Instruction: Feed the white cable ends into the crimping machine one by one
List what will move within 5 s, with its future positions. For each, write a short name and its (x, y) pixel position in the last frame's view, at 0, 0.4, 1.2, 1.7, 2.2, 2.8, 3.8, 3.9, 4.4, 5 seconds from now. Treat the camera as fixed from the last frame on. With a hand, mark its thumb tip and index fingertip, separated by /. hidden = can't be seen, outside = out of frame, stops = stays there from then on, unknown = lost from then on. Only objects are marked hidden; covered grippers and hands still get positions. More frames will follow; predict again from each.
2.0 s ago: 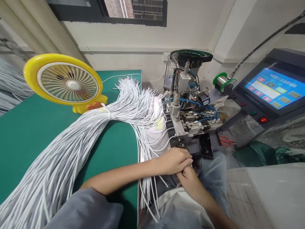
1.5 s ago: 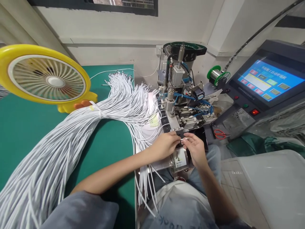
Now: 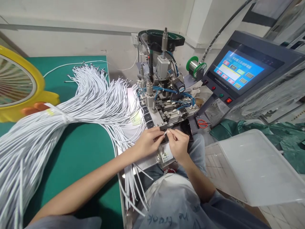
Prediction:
white cable: (165, 133) (166, 135) (165, 134) (164, 136) (164, 135) (164, 135) (163, 135) (163, 136) (161, 136) (159, 139)
left hand: (164, 135)/(166, 138) (161, 135)/(164, 136) (164, 137)/(166, 139) (162, 139)/(165, 137) (159, 140)/(162, 140) (157, 140)/(162, 138) (157, 140)/(161, 139) (157, 140)/(161, 139) (155, 141)/(158, 142) (152, 144)/(153, 146)

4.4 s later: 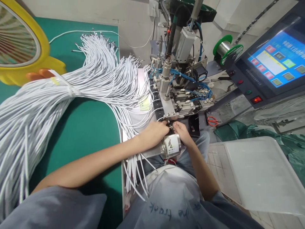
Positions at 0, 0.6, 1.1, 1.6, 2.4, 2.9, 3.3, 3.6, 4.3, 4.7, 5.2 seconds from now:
white cable: (169, 126) (166, 129) (157, 121) (149, 124) hidden hidden hidden hidden hidden hidden hidden
white cable: (149, 162) (149, 162) (147, 160) (173, 137) (175, 120) (175, 123) (176, 125) (176, 125) (174, 126) stops
left hand: (161, 129)/(164, 131) (157, 132)/(158, 135) (156, 125)/(156, 126) (168, 137)/(166, 141) (169, 123)/(173, 126) (171, 123)/(172, 126) (168, 122)/(168, 125) (171, 127)/(171, 128) (164, 128)/(168, 130) stops
right hand: (171, 123)/(174, 128) (176, 122)/(178, 128) (151, 166)/(154, 172) (174, 137)/(175, 144) (177, 121)/(173, 121) (177, 120)/(173, 125) (177, 124)/(182, 132) (177, 122)/(180, 132) (174, 125)/(173, 128) stops

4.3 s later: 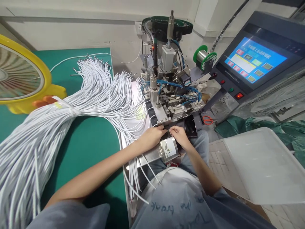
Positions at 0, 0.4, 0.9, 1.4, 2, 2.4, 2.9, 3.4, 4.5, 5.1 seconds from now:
white cable: (167, 130) (167, 130) (166, 130) (166, 131) (165, 131) (161, 133) (148, 131) (148, 131) hidden hidden
white cable: (152, 170) (152, 170) (152, 170) (152, 170) (152, 170) (152, 170) (151, 166) (177, 141) (172, 136) (172, 136)
left hand: (160, 134)/(165, 134) (159, 134)/(166, 132) (160, 135)/(165, 133) (161, 134)/(165, 133) (159, 135)/(163, 134) (154, 136)/(155, 141) (161, 139)/(163, 140) (176, 141)/(179, 141) (171, 135)/(167, 139) (169, 136)/(168, 140)
right hand: (169, 130)/(169, 132) (168, 130)/(169, 132) (169, 129)/(169, 131) (169, 129)/(168, 131) (168, 129)/(169, 132) (174, 127)/(175, 132) (156, 171)/(155, 174) (177, 141)/(179, 137) (174, 134)/(170, 136) (173, 135)/(171, 139)

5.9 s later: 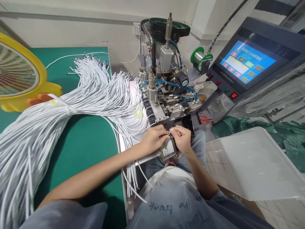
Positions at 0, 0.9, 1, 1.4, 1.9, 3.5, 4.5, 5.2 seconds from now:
white cable: (169, 133) (166, 130) (165, 130) (166, 129) (164, 130) (142, 136) stops
small bunch of white cables: hidden hidden hidden hidden hidden (121, 83) hidden (97, 27)
left hand: (168, 135)/(170, 135) (158, 134)/(164, 133) (158, 134)/(163, 133) (158, 133)/(163, 131) (154, 135)/(154, 139) (131, 87)/(126, 84) unknown
right hand: (171, 129)/(170, 135) (167, 128)/(167, 130) (167, 129)/(167, 130) (166, 128)/(167, 131) (165, 127)/(168, 131) (161, 141)/(161, 147) (159, 141)/(158, 146) (158, 143)/(159, 149)

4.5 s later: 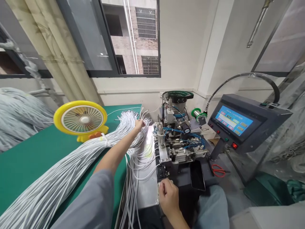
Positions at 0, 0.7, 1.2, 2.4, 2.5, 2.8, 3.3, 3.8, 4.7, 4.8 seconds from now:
small bunch of white cables: hidden (139, 109) (149, 138) (160, 157) (161, 156) (160, 157) (162, 156) (163, 154) (148, 114) (148, 129)
right hand: (162, 184)/(161, 190) (162, 186)/(162, 194) (163, 185)/(161, 191) (170, 151)/(169, 162) (170, 152)/(169, 162) (166, 159)/(165, 165) (168, 157)/(167, 167) (166, 158)/(166, 165) (158, 191)/(155, 193) (158, 192)/(154, 194)

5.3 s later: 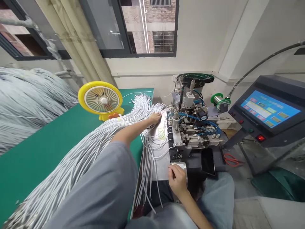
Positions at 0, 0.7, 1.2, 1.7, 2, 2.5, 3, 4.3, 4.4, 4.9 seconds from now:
white cable: (158, 188) (159, 185) (192, 164) (185, 154) (185, 152) (184, 152) stops
left hand: (161, 120)/(163, 116) (158, 118)/(159, 117) (190, 166)/(194, 161) (184, 157)/(188, 160) (183, 155)/(187, 158) (179, 154)/(184, 155) (183, 156)/(186, 159) (178, 156)/(179, 160) (176, 155)/(178, 159) (174, 155)/(181, 155)
right hand: (170, 169)/(167, 171) (160, 187)/(160, 197) (190, 165)/(190, 166) (187, 154)/(185, 155) (186, 154)/(184, 156) (187, 154)/(185, 158) (186, 151)/(184, 154) (184, 153)/(184, 155) stops

